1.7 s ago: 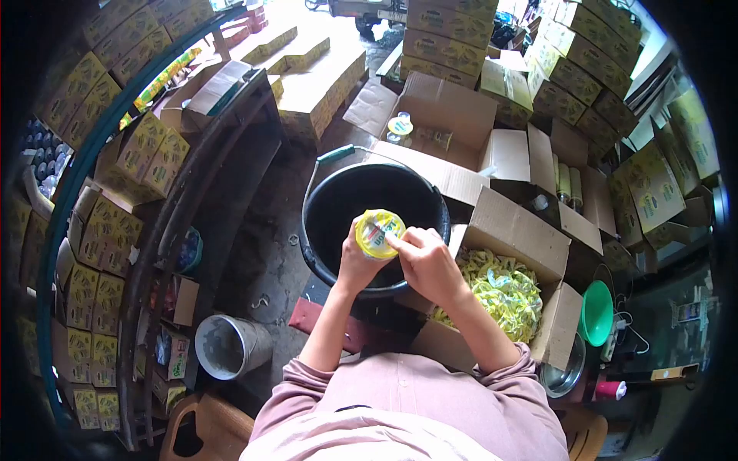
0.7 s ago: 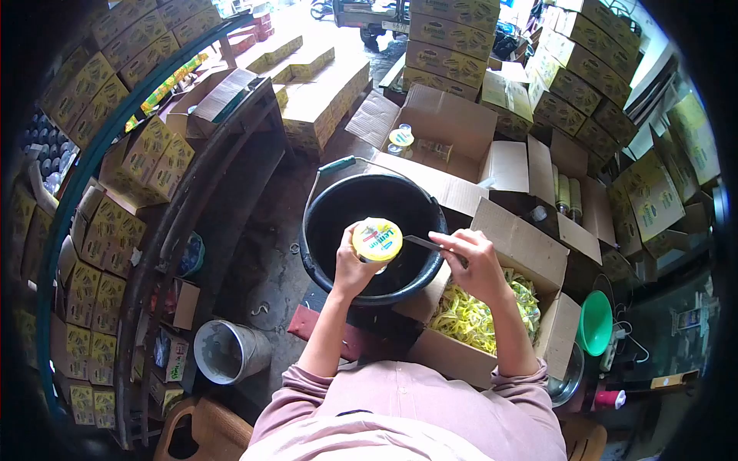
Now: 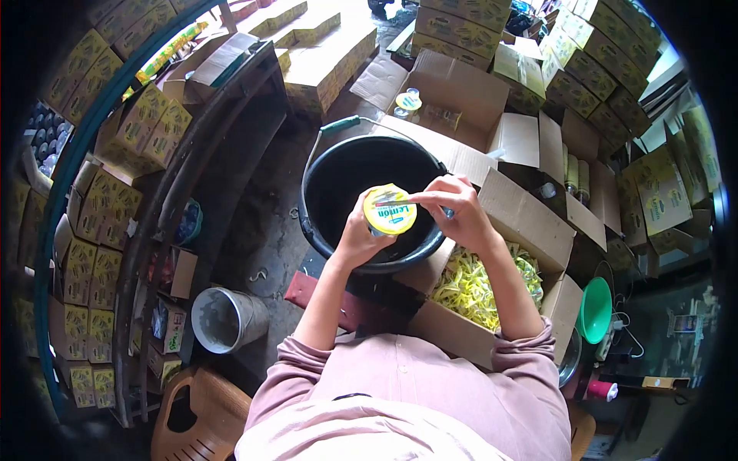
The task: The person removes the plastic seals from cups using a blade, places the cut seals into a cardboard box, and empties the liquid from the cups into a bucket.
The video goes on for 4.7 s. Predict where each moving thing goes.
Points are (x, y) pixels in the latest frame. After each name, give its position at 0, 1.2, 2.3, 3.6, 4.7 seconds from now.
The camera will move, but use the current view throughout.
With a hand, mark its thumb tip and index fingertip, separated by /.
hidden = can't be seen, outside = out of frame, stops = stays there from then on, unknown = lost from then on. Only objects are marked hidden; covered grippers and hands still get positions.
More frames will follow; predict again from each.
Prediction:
clear plastic cup with yellow seal: (387, 212) (391, 214) (391, 214) (354, 216) (367, 218)
small metal blade: (398, 202) (401, 207) (490, 246) (547, 331) (551, 316)
left hand: (395, 233)/(385, 190) (399, 238)/(389, 192) (396, 229)/(388, 195) (366, 242)/(353, 214) (384, 227)/(357, 199)
right hand: (427, 205)/(413, 200) (425, 212)/(400, 211) (504, 259)/(498, 248) (550, 344)/(556, 333) (555, 329)/(560, 317)

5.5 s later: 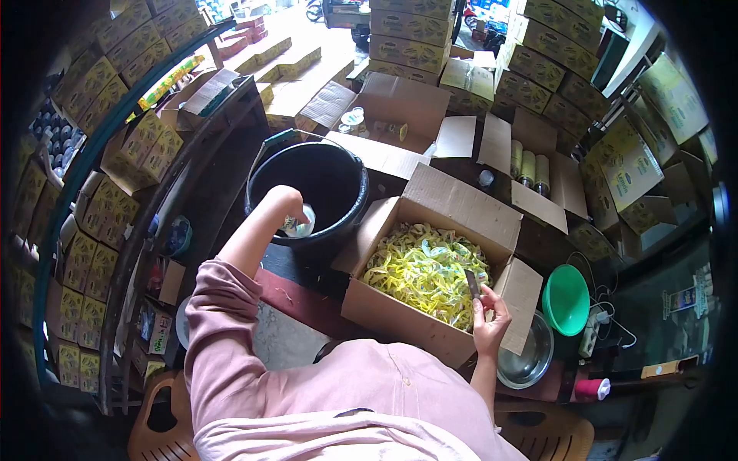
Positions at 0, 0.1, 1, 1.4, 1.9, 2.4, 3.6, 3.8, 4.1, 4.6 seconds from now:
clear plastic cup with yellow seal: (296, 220) (302, 207) (298, 223) (301, 224) (301, 214) (300, 219) (420, 223) (431, 233) (436, 243) (433, 245)
small metal blade: (473, 285) (470, 285) (470, 285) (469, 285) (468, 285) (466, 283) (479, 245) (459, 241) (457, 237) (453, 242)
left hand: (308, 226)/(292, 213) (308, 227)/(292, 214) (308, 233)/(289, 222) (313, 234)/(290, 223) (297, 233)/(285, 217) (301, 234)/(283, 219) (421, 252)/(419, 211) (435, 263)/(429, 219) (433, 272)/(431, 222) (428, 269)/(425, 225)
right hand: (478, 301)/(483, 287) (476, 301)/(481, 288) (474, 301)/(480, 288) (473, 302)/(479, 288) (473, 301)/(479, 288) (471, 300)/(476, 287) (483, 253)/(484, 241) (486, 251)/(479, 242) (478, 256)/(476, 246) (474, 263)/(472, 250)

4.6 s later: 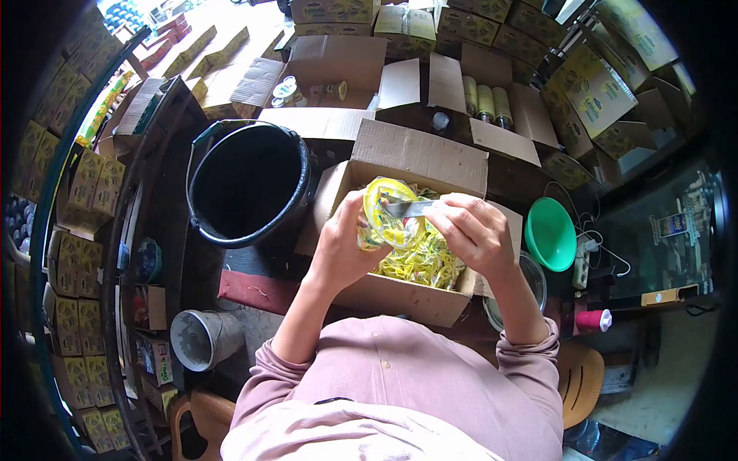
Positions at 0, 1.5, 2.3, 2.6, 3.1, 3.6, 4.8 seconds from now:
clear plastic cup with yellow seal: (387, 216) (411, 231) (409, 215) (413, 222) (412, 246) (398, 220) (405, 232)
small metal blade: (409, 209) (426, 209) (430, 205) (426, 214) (433, 212) (451, 205) (428, 240)
left hand: (388, 243)/(372, 195) (412, 268)/(419, 226) (412, 244)/(401, 198) (416, 251)/(412, 208) (406, 281)/(419, 240) (391, 253)/(395, 200) (404, 264)/(397, 208)
right hand: (440, 229)/(434, 215) (443, 211)/(440, 187) (445, 207)/(442, 179) (445, 216)/(442, 188) (439, 219)/(437, 196) (462, 221)/(456, 198) (451, 255)/(446, 241)

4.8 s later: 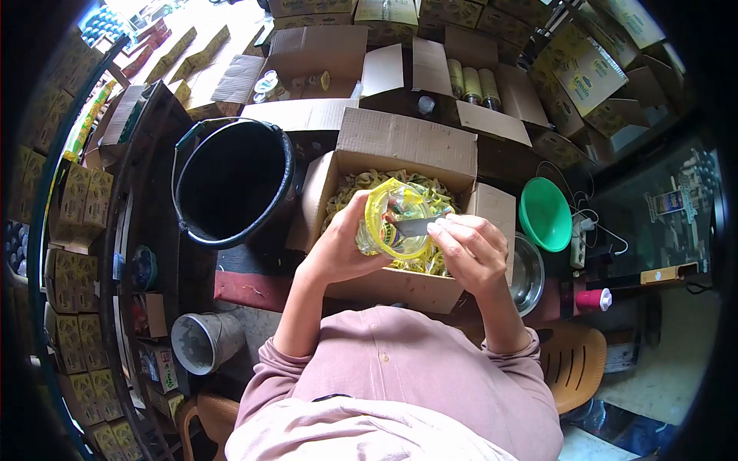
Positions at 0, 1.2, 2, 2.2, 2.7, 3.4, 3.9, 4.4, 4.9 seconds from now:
clear plastic cup with yellow seal: (392, 220) (411, 235) (394, 247) (390, 245) (413, 212) (421, 230) (410, 240) (387, 192) (384, 207)
small metal blade: (416, 227) (415, 223) (417, 222) (413, 219) (423, 202) (430, 215) (454, 207) (450, 212) (432, 206)
left hand: (394, 254)/(382, 196) (405, 268)/(406, 216) (388, 255)/(419, 243) (381, 249)/(420, 240) (415, 241)/(411, 192) (419, 267)/(423, 213) (407, 276)/(429, 233) (394, 224)/(384, 175) (400, 239)/(373, 180)
right hand: (442, 242)/(435, 228) (441, 231)/(439, 218) (435, 221)/(433, 211) (433, 218)/(428, 210) (446, 203)/(452, 182) (443, 213)/(450, 188) (461, 200)/(455, 184) (459, 228)/(456, 203) (427, 221)/(438, 214)

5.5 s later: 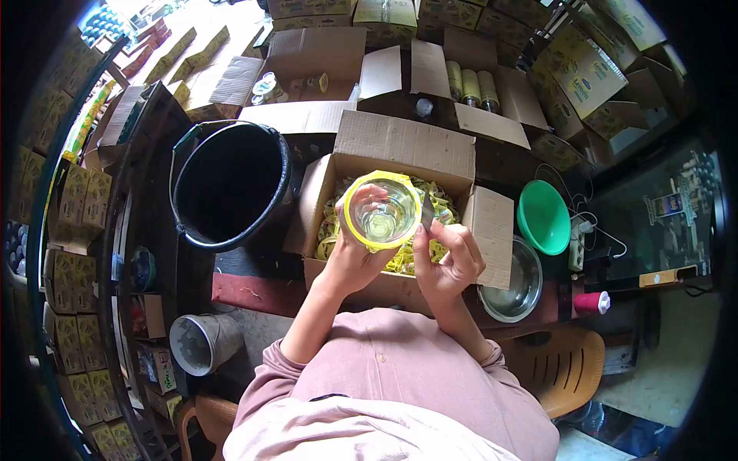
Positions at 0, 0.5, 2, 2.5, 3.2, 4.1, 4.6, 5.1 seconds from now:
clear plastic cup with yellow seal: (382, 211) (390, 218) (384, 225) (389, 232) (388, 216) (393, 217) (397, 225) (403, 241)
left hand: (400, 240)/(367, 189) (408, 249)/(374, 196) (407, 260)/(389, 198) (401, 266)/(398, 212) (407, 251)/(383, 193) (410, 247)/(384, 195) (411, 258)/(389, 199) (405, 271)/(405, 214)

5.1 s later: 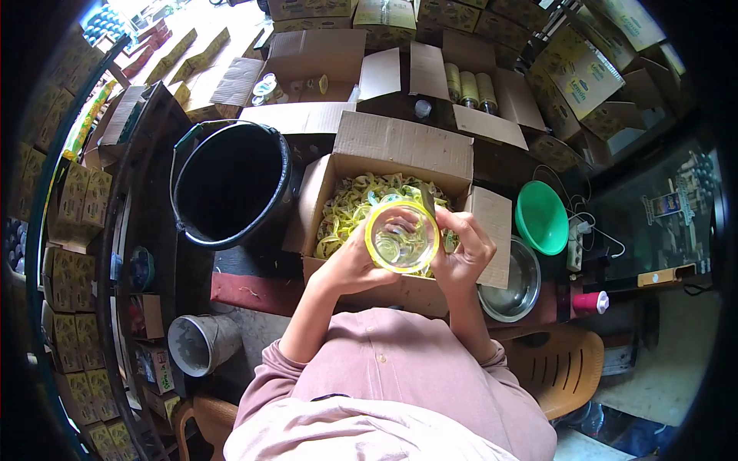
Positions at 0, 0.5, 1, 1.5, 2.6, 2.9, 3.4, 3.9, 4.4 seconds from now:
clear plastic cup with yellow seal: (401, 237) (390, 225) (389, 223) (396, 230) (385, 223) (383, 223) (388, 226) (392, 234) (387, 222)
small metal blade: (429, 204) (431, 214) (428, 214) (434, 205) (425, 215) (430, 222) (428, 218) (425, 210) (432, 218)
left hand: (403, 267)/(403, 211) (406, 258)/(393, 199) (408, 254)/(387, 192) (405, 261)/(397, 202) (401, 256)/(386, 197) (403, 258)/(386, 197) (406, 258)/(389, 199) (400, 268)/(396, 208) (407, 252)/(394, 193)
right hand: (432, 223)/(436, 211) (428, 234)/(437, 227) (425, 233)/(432, 226) (432, 231)/(439, 218) (425, 234)/(431, 225) (424, 241)/(433, 234) (424, 241)/(432, 233) (427, 234)/(431, 221) (427, 240)/(435, 232)

